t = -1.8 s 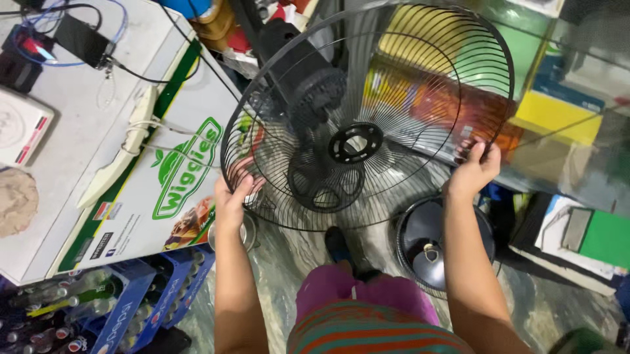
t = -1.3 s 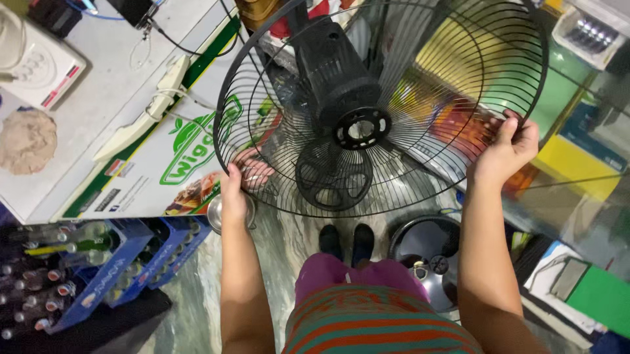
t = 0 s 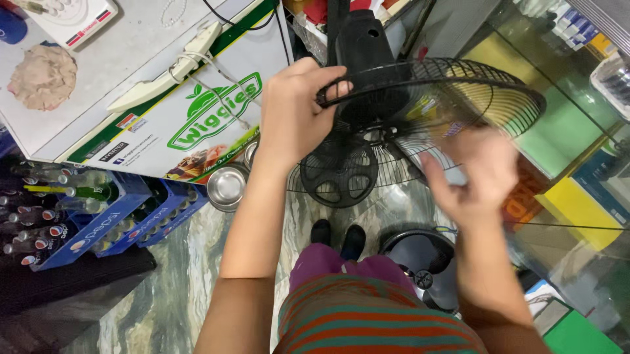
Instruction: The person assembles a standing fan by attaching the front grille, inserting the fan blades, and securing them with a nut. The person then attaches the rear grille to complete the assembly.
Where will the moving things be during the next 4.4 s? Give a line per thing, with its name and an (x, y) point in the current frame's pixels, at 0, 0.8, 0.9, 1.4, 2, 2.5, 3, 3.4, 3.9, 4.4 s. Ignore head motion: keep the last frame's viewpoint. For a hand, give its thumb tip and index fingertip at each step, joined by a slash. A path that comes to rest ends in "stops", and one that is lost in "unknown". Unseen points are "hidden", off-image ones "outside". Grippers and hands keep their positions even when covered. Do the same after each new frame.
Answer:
black wire rear fan grille: (404, 116) (401, 130) (401, 130) (400, 125) (399, 111) (396, 93) (394, 87) (394, 85) (395, 84) (391, 79)
left hand: (340, 95)/(343, 71) (321, 105)/(284, 40) (306, 103)/(264, 50) (279, 118)/(288, 91) (277, 109)/(286, 79) (271, 102)/(280, 68) (270, 104)/(279, 69) (271, 99)/(277, 65) (269, 91)/(279, 59) (267, 86)/(273, 61)
right hand: (424, 150)/(441, 145) (548, 109)/(546, 99) (554, 109)/(551, 105) (546, 115)/(538, 119) (548, 98)/(538, 101) (537, 75)/(528, 76) (533, 71)/(526, 71) (532, 67)/(525, 66) (530, 74)/(524, 71) (489, 112)/(508, 115)

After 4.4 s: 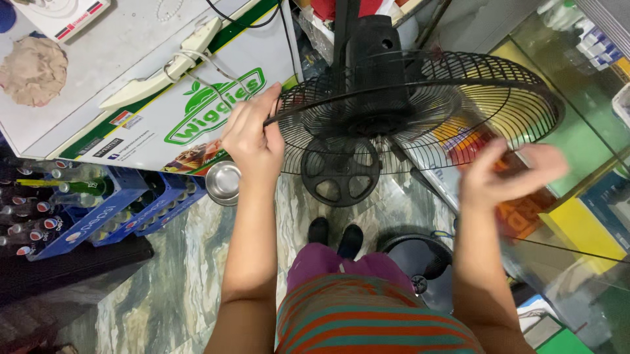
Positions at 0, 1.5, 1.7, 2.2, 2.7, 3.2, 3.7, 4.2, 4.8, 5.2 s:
black wire rear fan grille: (399, 110) (405, 108) (404, 109) (408, 110) (412, 112) (410, 112) (412, 118) (411, 111) stops
left hand: (266, 111)/(274, 88) (288, 99)/(272, 75) (327, 145)/(326, 153) (378, 134)/(378, 126) (382, 126)/(376, 131) (383, 122)/(375, 137) (380, 131)/(378, 130) (376, 123)/(369, 133) (371, 153)/(370, 146) (370, 138)/(371, 146)
right hand: (498, 141)/(517, 147) (398, 122)/(410, 126) (399, 120)/(411, 127) (396, 125)/(404, 133) (388, 130)/(404, 136) (388, 132)/(404, 135) (390, 133)/(402, 135) (390, 127)/(400, 134) stops

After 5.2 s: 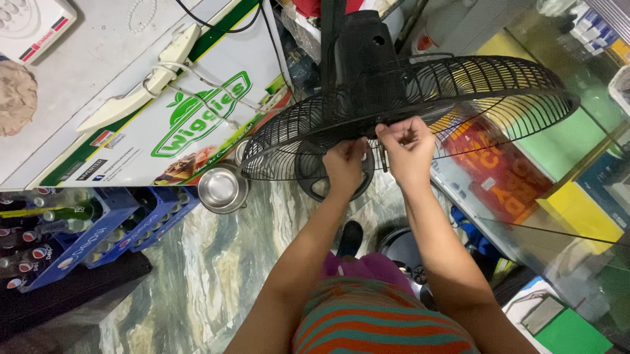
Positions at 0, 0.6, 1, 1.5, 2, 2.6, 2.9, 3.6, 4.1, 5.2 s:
left hand: (362, 138)/(364, 145) (359, 139)/(363, 144) (362, 128)/(365, 147) (363, 127)/(364, 148) (364, 129)/(365, 140) (366, 131)/(359, 147) (367, 130)/(363, 150) (371, 128)/(364, 141) (345, 109)/(353, 74) (360, 48)/(361, 24)
right hand: (381, 126)/(392, 133) (379, 129)/(391, 139) (382, 126)/(393, 143) (383, 126)/(392, 140) (392, 126)/(392, 130) (395, 128)/(395, 138) (395, 124)/(396, 136) (397, 120)/(394, 135) (394, 122)/(395, 135) (372, 133)/(394, 141)

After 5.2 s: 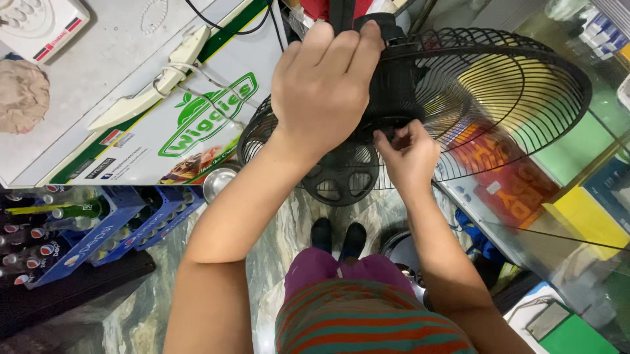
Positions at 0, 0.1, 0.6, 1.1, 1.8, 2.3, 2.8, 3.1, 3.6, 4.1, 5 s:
black wire rear fan grille: (408, 106) (408, 106) (407, 112) (409, 112) (412, 116) (412, 123) (413, 119) (412, 121) (406, 120) (415, 149) (415, 149)
left hand: (369, 45)/(371, 21) (367, 40)/(362, 22) (366, 64)/(373, 39) (375, 82)/(372, 51) (350, 94)/(372, 41) (349, 112)/(371, 65) (350, 128)/(370, 80) (353, 134)/(365, 80) (397, 190)/(419, 178) (406, 183)/(412, 177) outside
right hand: (378, 133)/(401, 141) (377, 133)/(400, 141) (376, 135)/(400, 140) (375, 133)/(402, 139) (378, 132)/(403, 141) (380, 134)/(402, 142) (383, 139)/(402, 138) (383, 139)/(401, 137) (400, 135)/(411, 138) (419, 172)/(425, 170) outside

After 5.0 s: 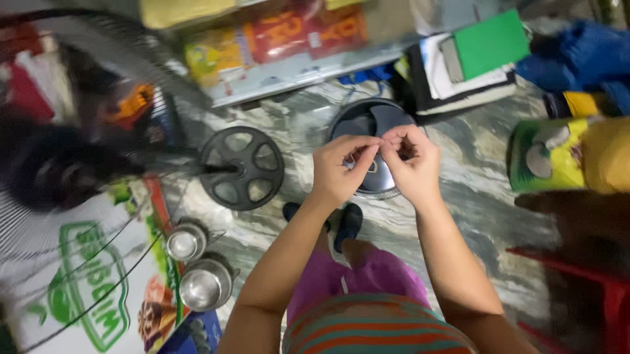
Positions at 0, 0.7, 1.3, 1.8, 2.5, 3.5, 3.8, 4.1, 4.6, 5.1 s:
black wire rear fan grille: (69, 167) (69, 167) (69, 167) (69, 167) (69, 167) (69, 167) (69, 167) (69, 167) (152, 85) (170, 81)
beige ring lock nut: (372, 167) (372, 167) (393, 153) (397, 139) (404, 86) (238, 112) (215, 113) (212, 106) (207, 104) (220, 101)
left hand: (374, 145)/(376, 139) (409, 118)/(410, 117) (389, 150)/(388, 148) (395, 136)/(393, 134) (400, 92)/(394, 85) (241, 118)/(233, 115) (200, 124)/(186, 117) (190, 115)/(178, 109) (148, 110)/(121, 89) (135, 105)/(125, 76)
right hand: (382, 143)/(386, 138) (426, 119)/(428, 117) (399, 153)/(405, 153) (403, 139)/(406, 138) (395, 104)/(409, 71) (247, 127)/(228, 98) (224, 127)/(212, 99) (221, 123)/(210, 92) (212, 123)/(202, 92) (211, 105)/(201, 85)

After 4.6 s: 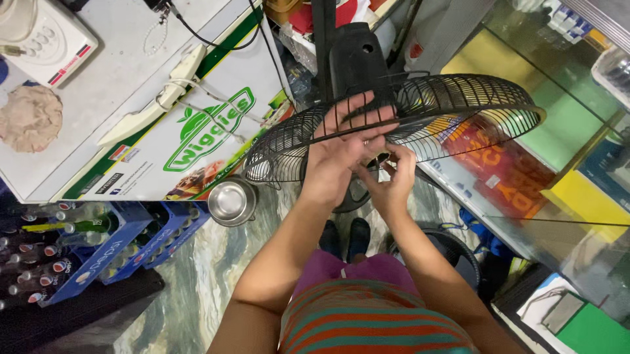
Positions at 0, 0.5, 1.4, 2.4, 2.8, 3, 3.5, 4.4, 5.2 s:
beige ring lock nut: (379, 158) (389, 168) (382, 138) (380, 135) (378, 133) (374, 132) (375, 136) (371, 139) (376, 134)
left hand: (363, 137)/(364, 92) (362, 124)/(385, 93) (392, 180)/(391, 144) (319, 117)/(324, 83) (317, 108)/(320, 78) (318, 104)/(319, 76) (313, 111)/(315, 75) (313, 113)/(316, 75) (315, 118)/(320, 79)
right hand: (357, 167)/(387, 146) (374, 155)/(392, 140) (383, 139)/(395, 129) (360, 145)/(392, 138) (362, 145)/(392, 134) (360, 141)/(388, 138) (359, 148)/(390, 142) (357, 152)/(383, 144) (361, 146)/(388, 134)

